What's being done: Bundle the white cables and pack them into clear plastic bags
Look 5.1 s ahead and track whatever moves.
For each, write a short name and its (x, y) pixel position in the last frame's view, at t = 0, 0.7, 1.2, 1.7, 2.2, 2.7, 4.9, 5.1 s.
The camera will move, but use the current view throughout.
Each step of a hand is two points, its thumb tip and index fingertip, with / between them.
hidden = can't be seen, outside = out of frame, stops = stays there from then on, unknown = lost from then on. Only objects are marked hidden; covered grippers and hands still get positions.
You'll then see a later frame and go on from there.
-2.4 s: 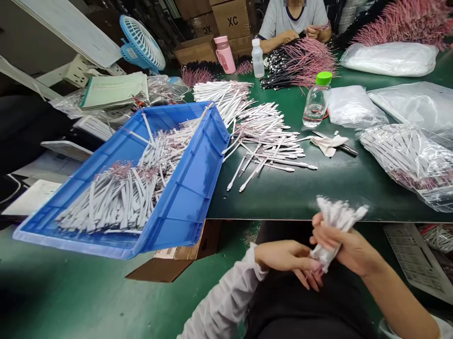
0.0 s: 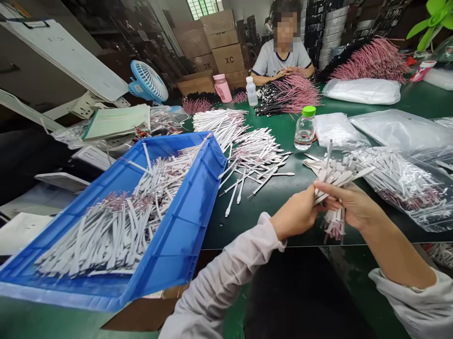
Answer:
thick bundle of white cables: (335, 200) (333, 223) (328, 226) (335, 232) (339, 221) (342, 218) (350, 238) (351, 292)
small handful of white cables: (333, 183) (306, 284) (308, 281) (301, 260) (299, 257) (301, 254) (301, 255) (301, 260)
left hand: (323, 208)/(327, 193) (316, 292)/(326, 270) (320, 284)/(332, 277) (323, 268)/(327, 264) (312, 256)/(319, 266) (313, 252)/(318, 255) (304, 254)/(301, 252) (306, 258)/(311, 255)
right hand: (317, 186)/(329, 195) (314, 211)/(305, 209) (307, 223)/(297, 221) (311, 224)/(315, 229) (319, 210)/(328, 223) (325, 205)/(326, 214) (330, 216)/(320, 226) (339, 256)/(322, 264)

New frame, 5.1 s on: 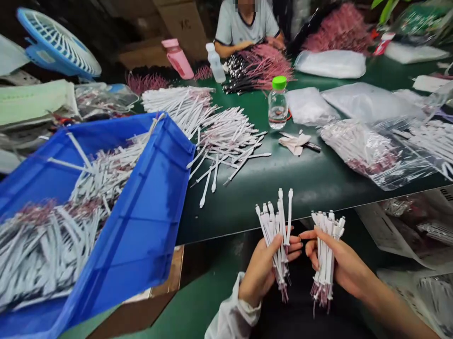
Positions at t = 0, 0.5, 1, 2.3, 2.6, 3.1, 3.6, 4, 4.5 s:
thick bundle of white cables: (326, 256) (311, 243) (317, 257) (301, 231) (312, 239) (337, 221) (356, 217) (320, 244) (309, 233)
small handful of white cables: (277, 240) (283, 253) (287, 262) hidden hidden hidden (277, 230) (282, 243) (279, 242)
left hand: (285, 236)/(290, 231) (293, 255)/(300, 250) (295, 263)/(302, 253) unknown
right hand: (315, 228)/(301, 237) (295, 231)/(299, 235) (302, 251)/(308, 263) (292, 251)/(294, 242) (315, 269)/(299, 239) (324, 219)/(319, 221) (335, 210)/(323, 212) (312, 223)/(298, 227) (292, 233)/(296, 230)

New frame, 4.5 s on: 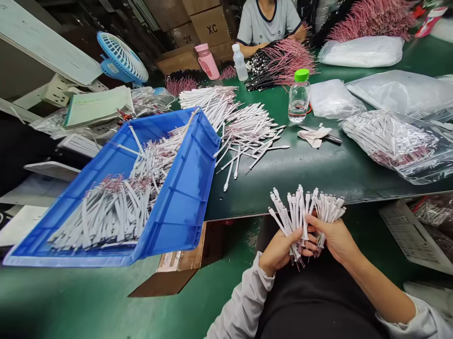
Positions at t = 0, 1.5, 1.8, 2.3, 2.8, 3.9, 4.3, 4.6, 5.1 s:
thick bundle of white cables: (324, 218) (318, 226) (316, 229) (321, 252) (368, 230) outside (426, 163) (448, 186) outside
clear plastic bag full of white cables: (395, 143) (395, 143) (395, 143) (395, 143) (395, 143) (382, 129) (388, 126) (393, 127) (398, 133)
left hand: (303, 228)/(314, 229) (309, 242)/(312, 249) (327, 266)/(322, 267) (338, 274)/(330, 210) (400, 221)/(364, 169) (394, 162)/(424, 133) (409, 145)/(433, 105) (428, 162)/outside (427, 165)/outside
right hand: (307, 215)/(311, 216) (301, 230)/(304, 232) (307, 232)/(300, 229) (327, 292)/(305, 277) (358, 238)/(348, 222) (430, 177)/(424, 176) (422, 176)/(416, 161) (429, 185)/(427, 182) (452, 186)/(447, 191)

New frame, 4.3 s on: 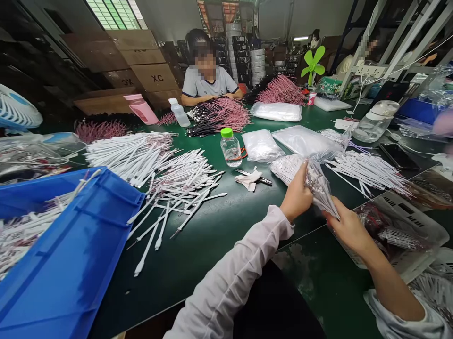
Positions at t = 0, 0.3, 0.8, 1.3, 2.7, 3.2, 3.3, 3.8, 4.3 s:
thick bundle of white cables: (326, 200) (340, 218) (352, 229) (369, 243) (353, 112) (358, 147) (358, 152) (361, 175) (310, 195)
clear plastic bag full of white cables: (296, 173) (297, 176) (299, 182) (310, 187) (299, 164) hidden hidden hidden hidden
left hand: (309, 190)/(312, 161) (320, 205)/(339, 182) (319, 209)/(338, 179) (301, 191)/(304, 194) (263, 159)/(263, 142) (269, 208)/(272, 199) (266, 204)/(269, 199) (264, 164)/(270, 161) (267, 139)/(270, 142)
right hand: (326, 212)/(321, 198) (330, 220)/(330, 217) (337, 224)/(339, 225) (363, 244)/(350, 237) (341, 137)/(350, 143) unknown

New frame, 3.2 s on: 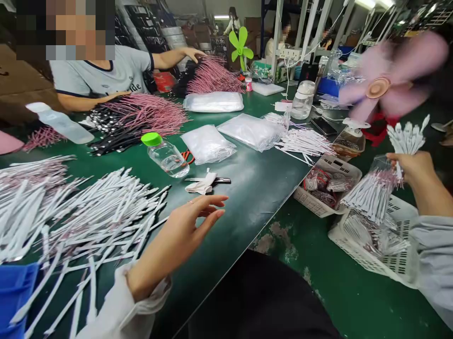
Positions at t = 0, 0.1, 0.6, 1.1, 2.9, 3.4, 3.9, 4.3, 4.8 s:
thick bundle of white cables: (284, 125) (287, 130) (299, 152) (266, 182) hidden hidden (244, 168) (253, 172) (259, 192)
single clear plastic bag: hidden hidden (205, 144) (205, 143) (176, 166) (205, 172) (214, 159) (226, 162) (226, 163)
left hand: (223, 211)/(227, 200) (220, 209)/(224, 201) (214, 164)/(220, 159) (206, 136)/(211, 140) (218, 184)/(233, 173) (216, 185)/(227, 178) (201, 170)/(192, 144) (198, 179)/(215, 151) (220, 187)/(245, 162)

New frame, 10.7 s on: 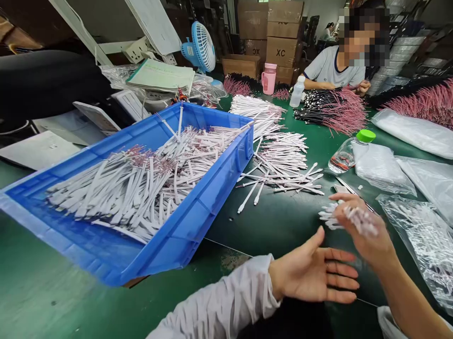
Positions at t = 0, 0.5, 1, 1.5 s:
bunch of white cables with pink wire tips: (347, 217) (302, 219) (284, 219) (286, 219)
left hand: (325, 228)/(355, 261) (321, 216)/(324, 222) (304, 221)/(304, 221) (301, 219)/(305, 220)
right hand: (333, 215)/(333, 216) (353, 249)/(340, 219) (296, 154)/(295, 154) (307, 149)/(304, 146)

